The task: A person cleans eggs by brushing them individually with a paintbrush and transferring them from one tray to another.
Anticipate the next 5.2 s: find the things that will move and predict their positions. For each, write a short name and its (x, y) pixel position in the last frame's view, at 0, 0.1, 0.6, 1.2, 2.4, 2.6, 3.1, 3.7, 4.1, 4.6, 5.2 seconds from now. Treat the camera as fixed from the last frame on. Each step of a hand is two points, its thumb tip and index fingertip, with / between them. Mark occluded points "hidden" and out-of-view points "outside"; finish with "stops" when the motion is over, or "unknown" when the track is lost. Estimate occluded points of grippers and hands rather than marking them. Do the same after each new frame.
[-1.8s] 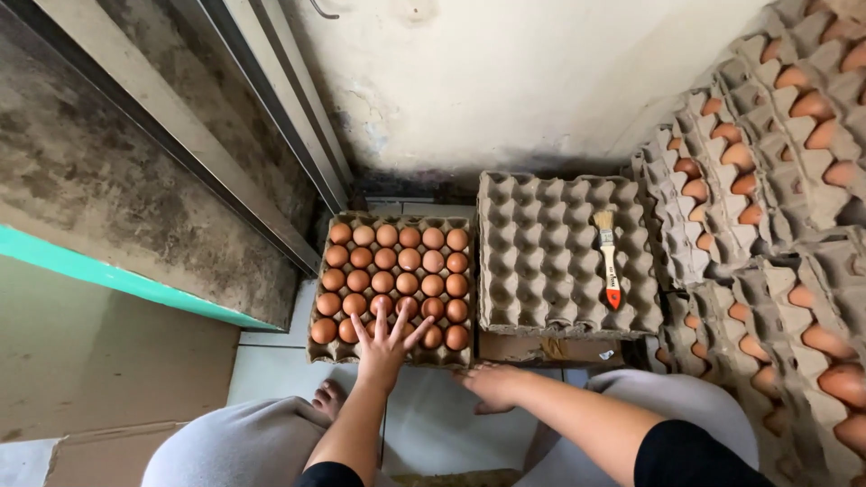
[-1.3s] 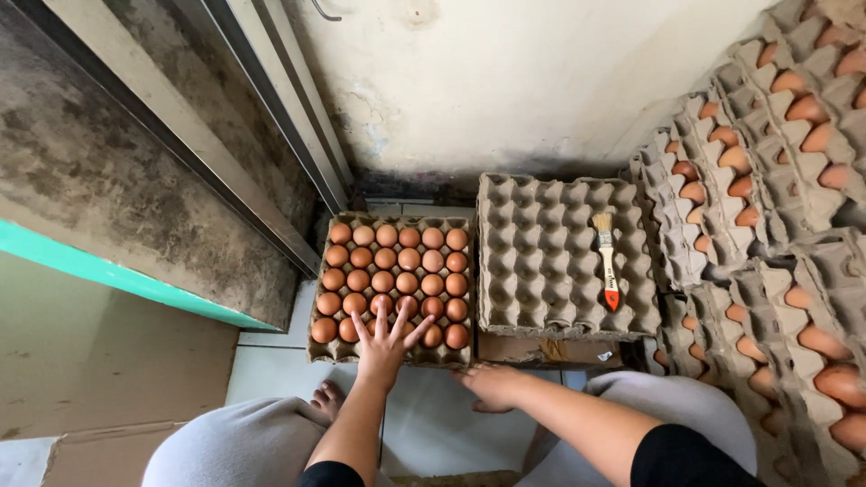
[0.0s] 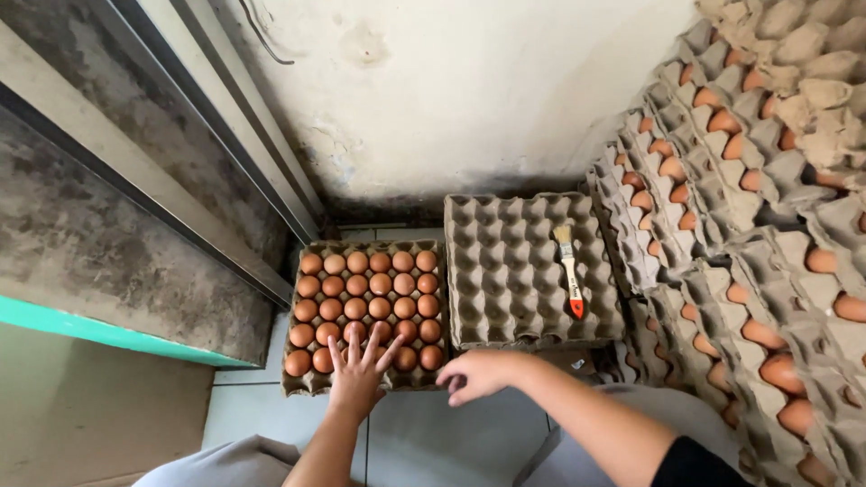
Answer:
left hand: (386, 394)/(401, 336) (391, 392)/(400, 334) (381, 353)/(327, 329) (345, 368)/(355, 370) (345, 360)/(357, 356) (341, 366)/(345, 382) (340, 363)/(346, 388) (341, 362)/(344, 393) (341, 364)/(345, 395) (338, 362)/(343, 393) (346, 363)/(347, 384)
right hand: (451, 403)/(437, 384) (463, 379)/(449, 365) (513, 300)/(510, 295) (495, 294)/(491, 288) (488, 296)/(485, 286) (471, 292)/(467, 282) (497, 303)/(493, 293) (534, 299)/(532, 283) (546, 317)/(546, 308) (521, 334)/(516, 316) (533, 330)/(528, 328)

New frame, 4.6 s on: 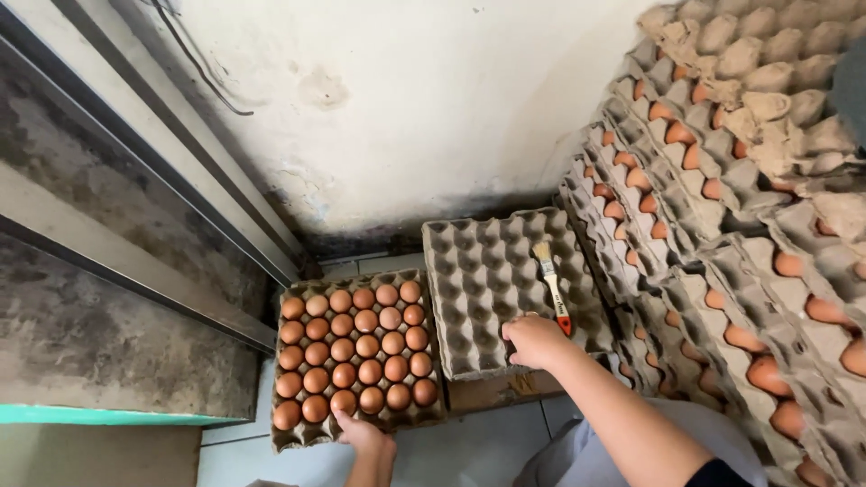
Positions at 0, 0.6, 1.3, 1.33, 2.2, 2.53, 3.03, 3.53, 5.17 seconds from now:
wooden paintbrush with red-tipped handle: (553, 287) (553, 287) (553, 287) (553, 287) (554, 288) (554, 287) (554, 288) (556, 289) (534, 252)
brown egg: (425, 392) (425, 392) (425, 392) (425, 392) (427, 394) (425, 390) (395, 346) (406, 335) (416, 323)
left hand: (331, 409)/(340, 439) (338, 409)/(342, 430) (344, 415)/(344, 438) (345, 415)/(338, 441) (425, 412)/(427, 379) (431, 402)/(422, 375) (395, 348)/(388, 334) (393, 335)/(395, 328) (403, 318)/(401, 304)
right hand: (513, 359)/(507, 341) (525, 353)/(520, 351) (510, 359)/(517, 349) (509, 357)/(513, 346) (543, 322)/(563, 289) (541, 318)/(564, 284) (547, 311)/(563, 295) (557, 310)/(564, 291) (560, 257)/(555, 252)

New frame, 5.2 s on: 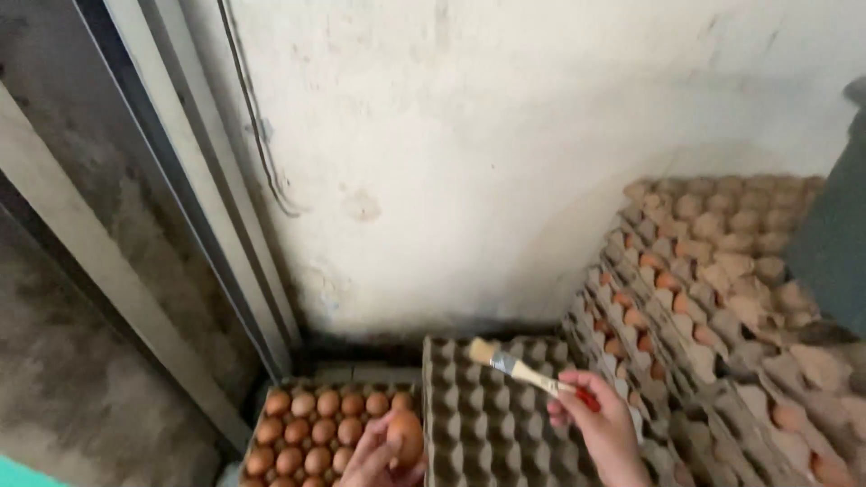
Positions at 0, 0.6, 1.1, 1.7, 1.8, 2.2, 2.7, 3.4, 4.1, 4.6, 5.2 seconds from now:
wooden paintbrush with red-tipped handle: (534, 377) (505, 397) (503, 411) (474, 455) (468, 453) (464, 454) (478, 458) (453, 466) (448, 483) (474, 442) (475, 452)
brown egg: (405, 437) (390, 442) (388, 451) (384, 456) (387, 457) (389, 460) (390, 465) (393, 463) (390, 462) (384, 462) (384, 455)
left hand: (393, 428)/(392, 413) (372, 440)/(382, 427) (377, 440)/(381, 427) (373, 446)/(380, 433) (375, 448)/(384, 434) (376, 451)/(386, 436) (376, 452)/(386, 441) (377, 456)/(391, 443) (373, 456)/(384, 444) (369, 452)/(385, 442) (369, 447)/(382, 435)
right hand: (561, 387)/(556, 381) (546, 394)/(527, 386) (514, 405)/(520, 403) (469, 454)/(473, 447) (464, 455)/(465, 444) (460, 454)/(459, 444) (461, 444)/(474, 453) (440, 452)/(430, 464) (429, 472)/(422, 483) (456, 435)/(446, 433) (461, 446)/(448, 447)

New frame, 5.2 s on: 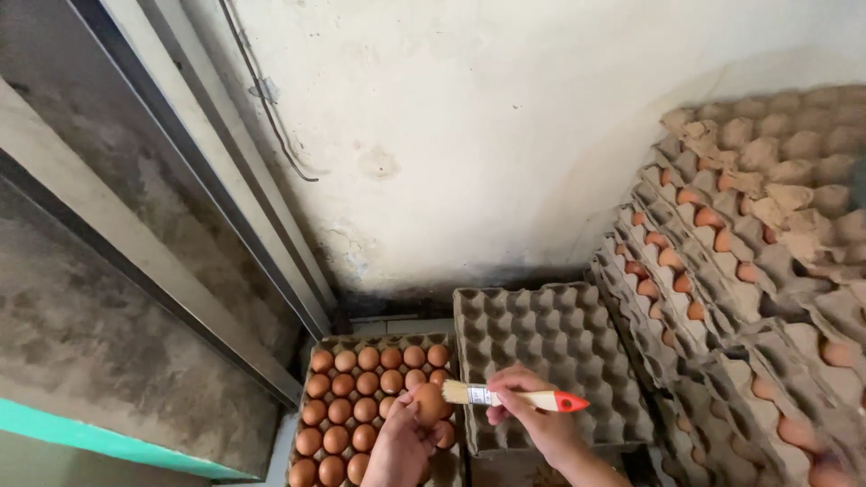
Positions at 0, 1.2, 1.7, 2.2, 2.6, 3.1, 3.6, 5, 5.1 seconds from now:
wooden paintbrush with red-tipped handle: (514, 398) (491, 421) (498, 416) (504, 405) (521, 384) (507, 397) (492, 430) (514, 388) (515, 392)
brown egg: (428, 405) (435, 413) (437, 414) (435, 417) (437, 419) (428, 412) (423, 416) (435, 425) (432, 421)
left hand: (413, 399)/(424, 387) (418, 410)/(428, 394) (425, 415)/(432, 394) (426, 419)/(434, 396) (427, 417)/(434, 393) (412, 407)/(422, 390) (412, 405)/(417, 403) (432, 414)/(437, 403) (430, 412)/(437, 395)
right hand: (501, 393)/(488, 394) (480, 411)/(465, 429) (493, 402)/(478, 414) (501, 388)/(484, 402) (510, 375)/(494, 372) (492, 395)/(483, 386) (480, 426)/(464, 425) (502, 381)/(486, 377) (503, 385)/(486, 382)

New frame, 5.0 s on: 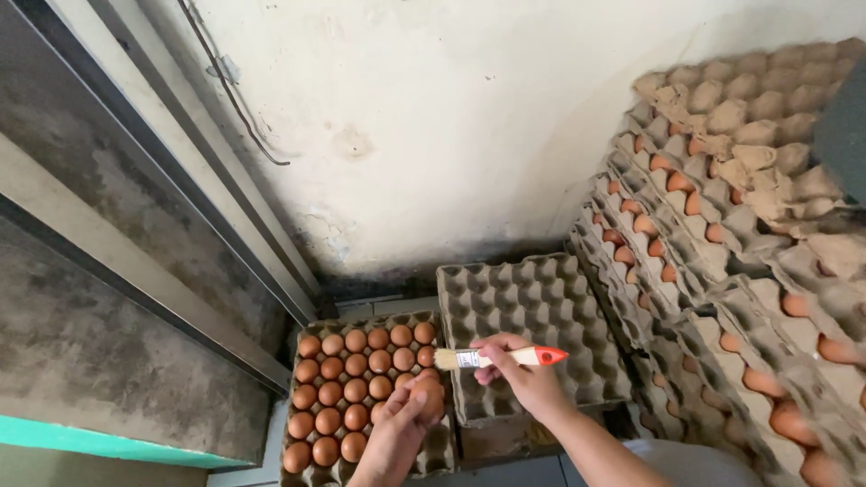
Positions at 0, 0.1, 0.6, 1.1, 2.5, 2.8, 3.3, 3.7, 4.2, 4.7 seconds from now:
wooden paintbrush with red-tipped handle: (499, 357) (500, 360) (474, 402) (500, 359) (497, 359) (480, 391) (472, 388) (477, 383) (494, 353) (468, 390)
brown egg: (425, 398) (422, 395) (422, 391) (427, 396) (421, 392) (423, 387) (422, 383) (425, 386) (423, 392) (409, 377)
left hand: (421, 388)/(426, 377) (419, 386)/(425, 370) (409, 383)/(418, 373) (418, 387)/(424, 375) (411, 384)/(420, 370) (410, 381)/(419, 367) (408, 379)/(418, 366) (410, 379)/(420, 369) (409, 378)/(423, 367) (398, 371)/(401, 368)
right hand: (488, 351)/(472, 349) (489, 354)/(472, 354) (462, 401)/(454, 409) (490, 355)/(478, 362) (487, 353)/(470, 352) (468, 379)/(455, 389) (459, 386)/(447, 387) (467, 378)/(456, 379) (482, 349)/(470, 344) (457, 387)/(448, 388)

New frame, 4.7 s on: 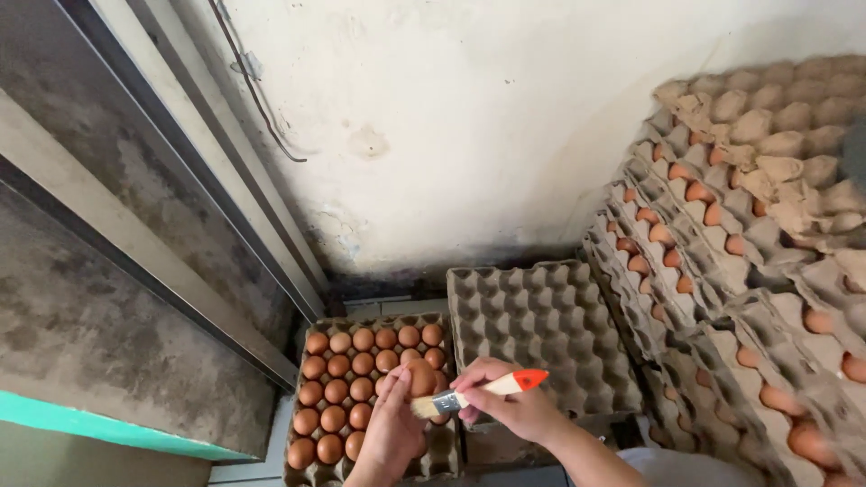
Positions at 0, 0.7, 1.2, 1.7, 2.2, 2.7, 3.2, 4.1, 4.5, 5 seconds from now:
wooden paintbrush with red-tipped handle: (479, 394) (504, 351) (477, 393) (490, 372) (485, 387) (498, 358) (481, 391) (499, 364) (476, 398) (493, 363)
brown egg: (418, 379) (423, 392) (424, 390) (430, 404) (428, 392) (434, 405) (423, 392) (425, 397) stops
left hand: (407, 372)/(410, 369) (404, 379)/(425, 372) (408, 382)/(421, 371) (414, 385)/(432, 380) (419, 386)/(429, 383) (426, 390)/(432, 388) (408, 383)/(419, 372) (411, 385)/(426, 375) (418, 387)/(421, 386) (420, 390)/(431, 384)
right hand: (468, 391)/(458, 391) (499, 348)/(498, 343) (469, 395)/(462, 391) (484, 376)/(473, 367) (477, 385)/(469, 383) (490, 361)/(480, 354) (473, 390)/(465, 385) (494, 362)/(483, 357) (467, 399)/(457, 395) (485, 364)/(476, 358)

